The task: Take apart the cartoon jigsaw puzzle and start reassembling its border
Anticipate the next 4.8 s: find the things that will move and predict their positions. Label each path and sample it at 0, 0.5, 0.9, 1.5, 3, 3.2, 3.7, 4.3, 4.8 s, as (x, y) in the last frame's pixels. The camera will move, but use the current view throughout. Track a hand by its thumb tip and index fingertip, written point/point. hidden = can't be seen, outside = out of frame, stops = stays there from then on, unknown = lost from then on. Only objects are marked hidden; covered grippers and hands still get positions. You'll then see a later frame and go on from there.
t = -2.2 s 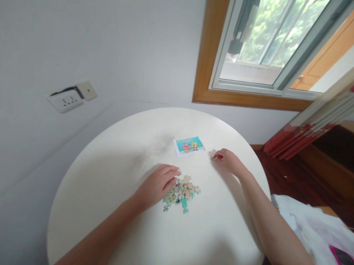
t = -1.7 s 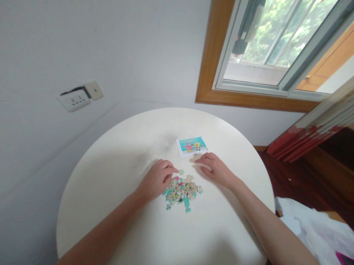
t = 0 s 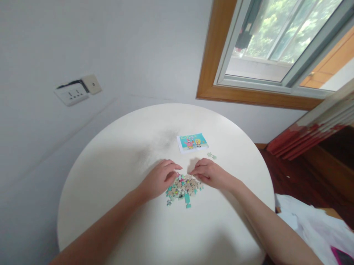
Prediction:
green patterned puzzle piece: hidden hidden (194, 180) (201, 163) (207, 155) stops
mint green puzzle piece: hidden hidden hidden hidden hidden hidden (193, 181) (200, 171) (206, 163)
left hand: (176, 173)/(181, 171) (183, 191)/(188, 180) stops
right hand: (198, 175)/(190, 177) (199, 182)/(192, 184) (198, 180)/(194, 183) (204, 161)/(200, 161) (202, 188)/(198, 185) (200, 182)/(195, 185) (198, 182)/(194, 184) (213, 164)/(204, 164) (216, 173)/(209, 163)

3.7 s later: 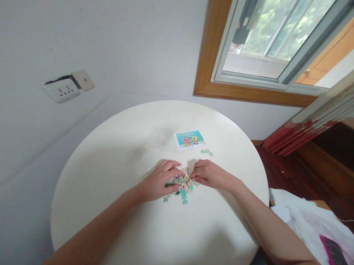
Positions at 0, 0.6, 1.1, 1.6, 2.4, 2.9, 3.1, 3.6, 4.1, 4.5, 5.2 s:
mint green puzzle piece: (190, 177) (197, 167) (203, 159) (206, 155) stops
left hand: (179, 187)/(184, 177) (179, 187)/(185, 177) (179, 186)/(185, 176) (179, 187)/(185, 177) (178, 187)/(180, 181) (178, 190)/(182, 178) (178, 190)/(184, 179) (179, 187)/(182, 184) (175, 186)/(181, 184) (174, 187)/(182, 181) (171, 184)/(182, 182)
right hand: (194, 179)/(190, 181) (209, 161)/(201, 161) (213, 169)/(205, 159) (214, 164)/(209, 155) (193, 177)/(189, 181) (197, 187)/(192, 186) (194, 189)/(189, 188) (196, 183)/(193, 188) stops

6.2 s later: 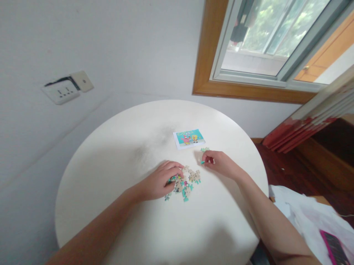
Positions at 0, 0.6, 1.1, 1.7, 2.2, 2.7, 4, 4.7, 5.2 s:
teal puzzle piece: (202, 163) (209, 157) (208, 154) stops
turquoise puzzle piece: hidden hidden (198, 177) (197, 179) (197, 179) (196, 179) hidden (212, 156) (212, 156)
right hand: (206, 165)/(204, 164) (215, 158)/(209, 157) (204, 183)/(196, 179) (200, 172)/(194, 176) (199, 167)/(193, 170) (202, 181)/(195, 177) (208, 166)/(201, 163) (196, 192)/(188, 188) (195, 183)/(192, 187)

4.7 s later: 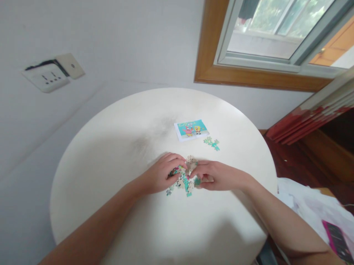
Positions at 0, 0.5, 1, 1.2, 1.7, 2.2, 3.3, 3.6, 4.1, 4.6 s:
strip of joined teal puzzle pieces: (188, 189) (188, 189) (188, 191) (192, 186) (190, 183) (189, 182) (187, 178) hidden hidden hidden
green and cream puzzle piece: hidden hidden hidden hidden hidden hidden hidden hidden (188, 173) (214, 139)
left hand: (178, 172)/(186, 170) (177, 174)/(186, 171) (179, 174)/(187, 171) (178, 175)/(186, 171) (184, 180)/(187, 176) (183, 179)/(187, 175) stops
right hand: (200, 186)/(191, 182) (198, 177)/(195, 182) (191, 197)/(187, 189) (194, 192)/(190, 188) (194, 190)/(191, 187) (193, 189)/(191, 186) (188, 185)/(189, 183) (191, 176)/(191, 178) (189, 174)/(189, 179) (217, 139)/(215, 140)

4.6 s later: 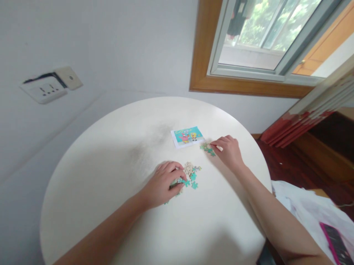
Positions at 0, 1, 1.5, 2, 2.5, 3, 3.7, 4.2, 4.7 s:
pale patterned puzzle piece: hidden hidden hidden hidden hidden (169, 173) (172, 162) (205, 146) (206, 146)
left hand: (180, 184)/(185, 182) (165, 171)/(167, 169) (164, 181)/(170, 175) (164, 170)/(172, 167) (165, 173)/(170, 168) (162, 175)/(171, 169) (168, 162)/(168, 161) (165, 161)/(166, 161) (164, 161)/(166, 160)
right hand: (213, 145)/(211, 146) (201, 159)/(193, 157) (182, 178)/(176, 174) (190, 164)/(185, 161) (193, 161)/(187, 161) (196, 160)/(189, 158) (178, 170)/(173, 162) (206, 154)/(200, 149) (211, 149)/(205, 144)

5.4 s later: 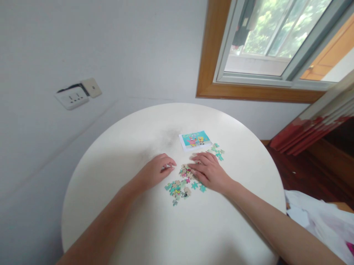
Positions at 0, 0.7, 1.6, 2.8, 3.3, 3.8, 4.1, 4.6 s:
teal and cream puzzle piece: (168, 187) (168, 187) (168, 187) (170, 185) (175, 168) (182, 164) (209, 152) hidden
left hand: (172, 167)/(175, 167) (173, 168)/(176, 167) (173, 168)/(176, 167) (171, 186)/(174, 177) (173, 170)/(171, 166) (169, 159)/(172, 159) (171, 176)/(172, 170) (167, 194)/(171, 179)
right hand: (194, 172)/(187, 167) (192, 172)/(186, 167) (188, 170)/(184, 167) (201, 167)/(194, 166) (194, 179)/(188, 172) (188, 175)/(184, 165) (214, 157)/(208, 154) (211, 158)/(203, 155)

